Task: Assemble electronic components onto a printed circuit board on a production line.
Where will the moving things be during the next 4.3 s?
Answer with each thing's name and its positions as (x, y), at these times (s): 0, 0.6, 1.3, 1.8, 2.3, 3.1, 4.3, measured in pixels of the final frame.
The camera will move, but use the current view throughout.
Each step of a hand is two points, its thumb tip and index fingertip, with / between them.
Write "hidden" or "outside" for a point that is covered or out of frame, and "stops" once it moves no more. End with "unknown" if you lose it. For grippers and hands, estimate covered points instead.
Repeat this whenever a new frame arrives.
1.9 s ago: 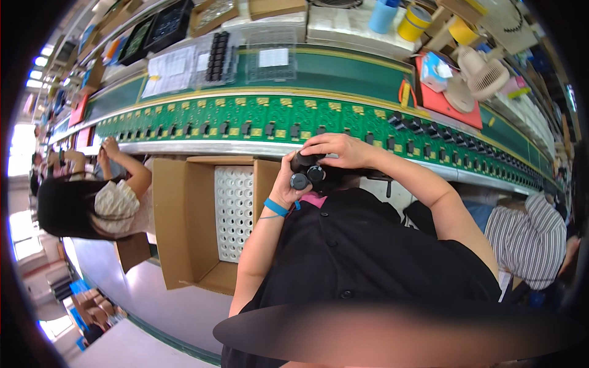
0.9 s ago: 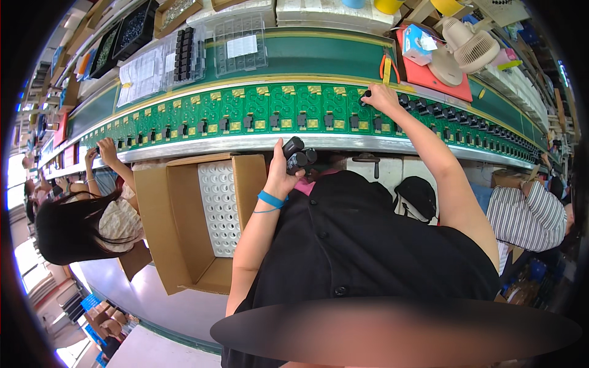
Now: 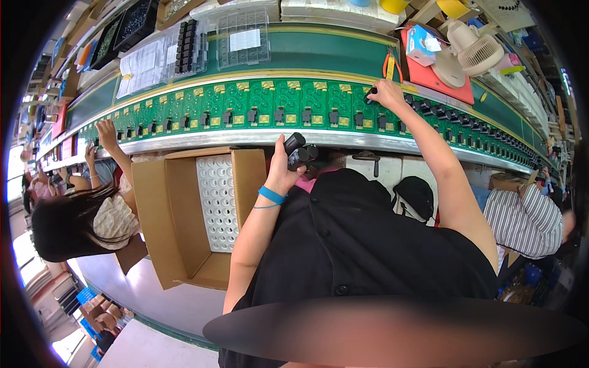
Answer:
left hand: (280, 135)/(298, 141) (279, 135)/(298, 142) (276, 136)/(295, 142) (292, 128)/(311, 136) (302, 140)/(309, 148) (285, 136)/(297, 143) (287, 132)/(304, 137)
right hand: (371, 98)/(379, 92) (373, 100)/(378, 90) (370, 99)/(383, 95) (310, 149)/(298, 141) (365, 93)/(367, 83) (363, 91)/(372, 87) (350, 98)/(347, 87)

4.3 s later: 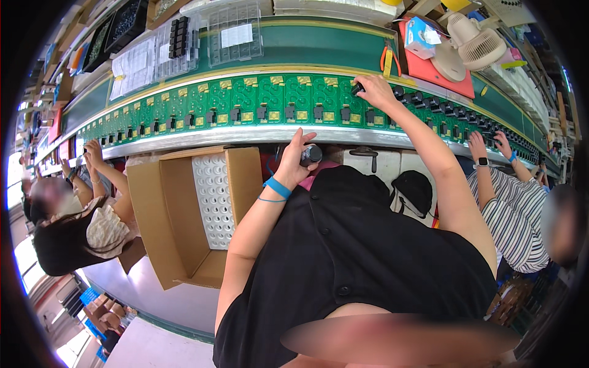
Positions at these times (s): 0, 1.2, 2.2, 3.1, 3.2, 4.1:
black cylindrical capacitor: (311, 155) (302, 135) (356, 81) (362, 86) (360, 85) hidden
white perforated foam tray: (214, 201) (214, 201) (214, 201) (217, 196) (216, 199) (189, 159)
left hand: (299, 129)/(316, 134) (279, 124)/(284, 119) (220, 202)/(212, 200) (216, 202)/(212, 203) (213, 205)/(209, 205) (155, 179)/(152, 170)
right hand: (359, 93)/(356, 82) (308, 142)/(301, 129) (358, 85)/(355, 75) (356, 82)/(366, 77) (356, 85)/(362, 77) (252, 80)/(230, 77)

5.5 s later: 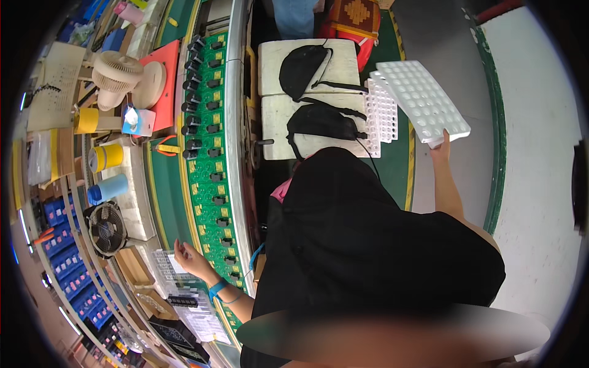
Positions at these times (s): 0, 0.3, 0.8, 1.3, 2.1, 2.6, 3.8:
crinkled silver foil sheet: hidden hidden (287, 279) (287, 279) (241, 307) (226, 253) hidden
left hand: (184, 243)/(177, 240) (198, 276)/(191, 274) (284, 304)/(281, 308) (306, 262)/(313, 273) (256, 325)/(247, 322) (217, 289)/(209, 285) (306, 264)/(290, 268)
right hand: (442, 128)/(440, 126) (424, 130)/(421, 128) (343, 65)/(339, 56) (230, 96)/(220, 95) (250, 309)/(218, 310) (226, 263)/(220, 252) (320, 97)/(316, 95)

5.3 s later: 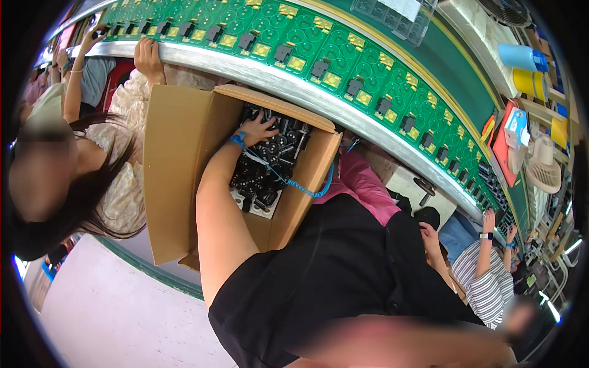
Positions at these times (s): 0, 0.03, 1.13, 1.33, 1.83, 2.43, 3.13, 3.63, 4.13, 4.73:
bunch of black cylindrical capacitors: hidden hidden (275, 143) (334, 163) (364, 174) (346, 158) (343, 150) (345, 141) (348, 143) (343, 137)
black cylindrical capacitor: hidden hidden hidden hidden (398, 112) (406, 89) (408, 88) (408, 95) stops
left hand: (266, 142)/(278, 132) (267, 141)/(279, 132) (249, 125)/(279, 116) (312, 131)/(343, 133) (366, 147)/(375, 155) (337, 135)/(352, 135) (336, 127)/(349, 126) (337, 119)/(350, 117) (342, 119)/(352, 128) (330, 111)/(344, 122)
right hand: (419, 231)/(419, 223) (419, 231)/(419, 224) (408, 173)/(405, 158) (379, 180)/(376, 152) (404, 119)/(403, 112) (406, 93)/(407, 80) (407, 93)/(408, 80) (398, 99)/(403, 76) (409, 87)/(406, 73) (410, 83)/(406, 69)

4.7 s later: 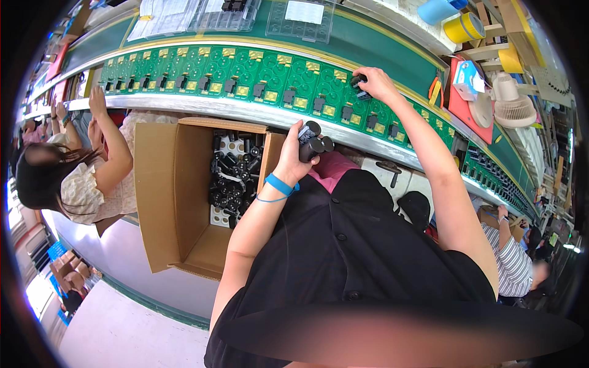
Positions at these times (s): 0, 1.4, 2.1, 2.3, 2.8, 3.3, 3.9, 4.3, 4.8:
bunch of black cylindrical capacitors: (314, 141) (313, 139) (307, 138) (305, 136) (304, 131) hidden hidden hidden hidden
black cylindrical capacitor: hidden (328, 94) (343, 82) (345, 82) (342, 85) stops
black cylindrical capacitor: hidden hidden hidden hidden hidden (319, 81) (337, 73) stops
black cylindrical capacitor: hidden hidden hidden hidden hidden (300, 140) (291, 139) (286, 136) (280, 132)
left hand: (298, 122)/(311, 128) (302, 121)/(319, 123) (301, 119)/(312, 128) (294, 118)/(307, 127) (291, 116)/(306, 123) (291, 112)/(308, 117) (286, 114)/(301, 117) (282, 112)/(296, 115) (275, 107)/(291, 111)
right hand: (362, 84)/(355, 74) (333, 99)/(330, 87) (343, 88)/(343, 76) (342, 87)/(347, 76) (339, 91)/(343, 76) (324, 89)/(322, 78) (340, 77)/(340, 67) (340, 76)/(341, 67) (337, 79)/(344, 70)

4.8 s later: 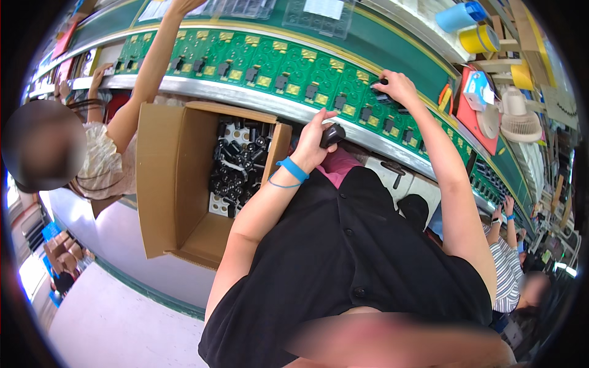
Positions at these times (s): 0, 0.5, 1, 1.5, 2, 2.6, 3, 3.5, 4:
black cylindrical capacitor: (331, 136) (324, 125) (358, 87) (370, 81) (372, 86) (371, 88) (371, 87) (366, 84) (358, 79)
bunch of black cylindrical capacitors: hidden hidden hidden hidden hidden (222, 138) (215, 137) (232, 127) (285, 127)
left hand: (323, 109)/(336, 114) (310, 99)/(328, 104) (234, 125)/(233, 121) (239, 127)/(224, 120) (237, 128)/(229, 118) (229, 137)/(223, 133) (211, 136)/(216, 132) (217, 129)/(239, 116) (270, 115)/(299, 115)
right hand: (377, 88)/(383, 79) (335, 129)/(324, 112) (361, 98)/(358, 83) (370, 87)/(375, 76) (371, 92)/(379, 82) (370, 91)/(379, 83) (369, 86)/(383, 85) (353, 82)/(368, 72) (315, 134)/(309, 115)

